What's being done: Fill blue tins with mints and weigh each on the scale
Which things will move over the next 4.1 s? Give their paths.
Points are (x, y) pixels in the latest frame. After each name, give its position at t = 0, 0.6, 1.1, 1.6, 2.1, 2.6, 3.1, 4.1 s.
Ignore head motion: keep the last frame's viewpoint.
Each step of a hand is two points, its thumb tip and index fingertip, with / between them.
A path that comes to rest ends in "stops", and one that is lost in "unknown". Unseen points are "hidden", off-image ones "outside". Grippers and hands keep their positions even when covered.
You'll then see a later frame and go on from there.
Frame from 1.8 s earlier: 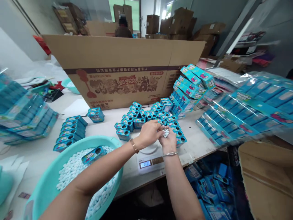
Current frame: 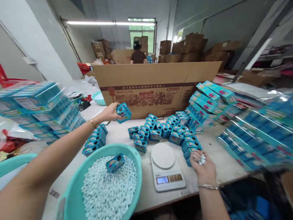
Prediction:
handful of white mints: (201, 159) (221, 177) (211, 169) (195, 150) (191, 144) (207, 153) (204, 157) (203, 161)
blue mint tin: (125, 114) (166, 159) (167, 151) (167, 151) (167, 151) (160, 141) (133, 126) (135, 127)
blue mint tin: (122, 108) (168, 149) (140, 148) (115, 188) (125, 178) (119, 179) stops
blue mint tin: (115, 163) (115, 163) (115, 163) (115, 163) (115, 163) (115, 163) (115, 163) (162, 152)
left hand: (124, 119)/(122, 109) (166, 165)/(167, 146) (142, 155)/(139, 143) (115, 191)/(112, 180) (139, 175)/(136, 155) (160, 141)/(160, 136) (136, 126)/(137, 121) (160, 151)/(159, 149)
right hand: (199, 152)/(204, 155) (216, 168)/(223, 171) (210, 160)/(214, 163) (195, 141)/(196, 145) (191, 135)/(192, 139) (204, 144)/(207, 147) (199, 149)/(204, 151) (201, 151)/(204, 155)

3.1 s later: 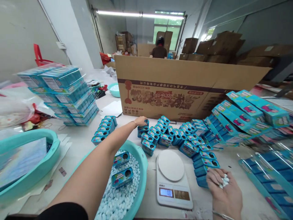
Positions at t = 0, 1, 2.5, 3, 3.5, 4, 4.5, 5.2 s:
handful of white mints: (224, 182) (225, 187) (193, 151) (190, 152) (213, 161) (210, 160) (205, 167) (196, 181)
blue mint tin: (121, 159) (174, 162) (178, 159) (178, 158) (176, 165) (176, 165) (176, 163) (181, 165)
left hand: (148, 124)/(149, 120) (172, 160)/(171, 157) (182, 167)/(178, 149) (180, 163)/(181, 154) (172, 162)/(167, 143) (166, 167)/(165, 149) (171, 160)/(172, 155) (180, 160)/(183, 162)
right hand: (220, 171)/(226, 175) (224, 174)/(227, 180) (200, 140)/(194, 146) (196, 142)/(191, 147) (215, 151)/(218, 157) (214, 149)/(214, 157) (208, 159)/(209, 164) (195, 170)/(198, 175)

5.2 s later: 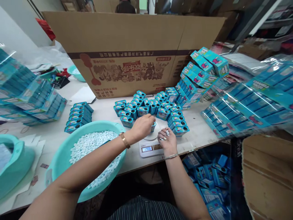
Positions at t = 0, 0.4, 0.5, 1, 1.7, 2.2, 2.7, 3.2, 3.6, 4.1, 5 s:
handful of white mints: (166, 134) (167, 138) (176, 137) (176, 137) (158, 132) (158, 131) (161, 127) (177, 128) (183, 130) stops
blue mint tin: (152, 126) (148, 127) (146, 128) (150, 125) (157, 124) (157, 124) (149, 119) (145, 121) (150, 124) (150, 124) (115, 104)
left hand: (151, 123)/(154, 124) (165, 123)/(164, 128) (153, 109)/(151, 111) (148, 131)/(147, 119) (150, 126)/(153, 125) (149, 123)/(153, 124) (146, 123)/(150, 116) (145, 123)/(144, 117) (152, 129)/(147, 100) (153, 128)/(148, 101) (113, 108)/(113, 104)
right hand: (166, 127)/(167, 130) (168, 130)/(171, 132) (175, 130)/(178, 132) (175, 130)/(177, 131) (161, 123)/(159, 126) (159, 122)/(159, 124) (160, 120)/(162, 123) (177, 120)/(178, 124) (182, 123)/(185, 126) (184, 123)/(187, 126) (184, 123)/(188, 125)

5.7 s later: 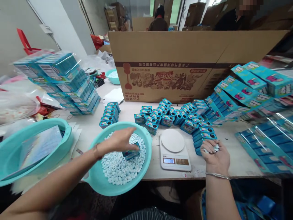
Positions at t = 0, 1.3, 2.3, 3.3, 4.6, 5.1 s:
handful of white mints: (215, 148) (210, 137) (188, 123) (234, 148) (194, 124) (235, 142)
blue mint tin: (131, 152) (174, 132) (179, 128) (176, 134) (178, 131) (176, 134)
left hand: (137, 143)/(136, 129) (161, 132)/(152, 112) (181, 134)/(183, 127) (162, 129)/(162, 122) (181, 134)/(181, 128) (164, 129)/(164, 118)
right hand: (214, 141)/(218, 145) (211, 128)/(213, 134) (192, 112)/(189, 119) (234, 140)/(238, 146) (198, 118)/(195, 123) (234, 133)/(237, 140)

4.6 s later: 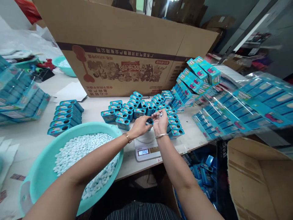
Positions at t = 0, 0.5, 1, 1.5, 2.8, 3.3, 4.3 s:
handful of white mints: (161, 114) (190, 124) (187, 130) (160, 116) (179, 122) (178, 126) (159, 114)
left hand: (151, 125)/(152, 119) (134, 123)/(133, 112) (136, 123)/(139, 120) (145, 123)/(147, 123) (142, 110)/(144, 111) (142, 116)/(142, 113) (151, 126)/(151, 119)
right hand: (163, 108)/(161, 112) (189, 116)/(191, 122) (186, 123)/(188, 128) (164, 111)/(162, 113) (178, 118)/(180, 121) (180, 123)/(181, 124) (164, 108)/(160, 113)

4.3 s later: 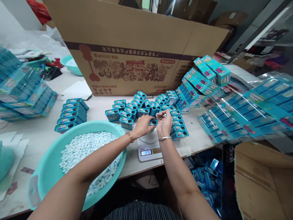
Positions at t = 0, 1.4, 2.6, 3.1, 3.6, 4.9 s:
handful of white mints: (163, 115) hidden hidden hidden hidden (180, 140)
blue mint tin: (152, 123) (152, 123) (106, 105) (109, 104) stops
blue mint tin: (73, 106) (73, 106) (73, 106) (74, 112) (86, 104) (151, 130)
blue mint tin: (77, 101) (77, 101) (77, 101) (78, 104) (86, 97) (131, 131)
left hand: (155, 126)/(154, 120) (153, 128)/(152, 117) (108, 104)/(108, 100) (85, 107)/(77, 97) (91, 100)/(85, 95) (133, 136)/(130, 110)
right hand: (168, 109)/(164, 113) (160, 111)/(161, 113) (178, 126)/(175, 130) unknown

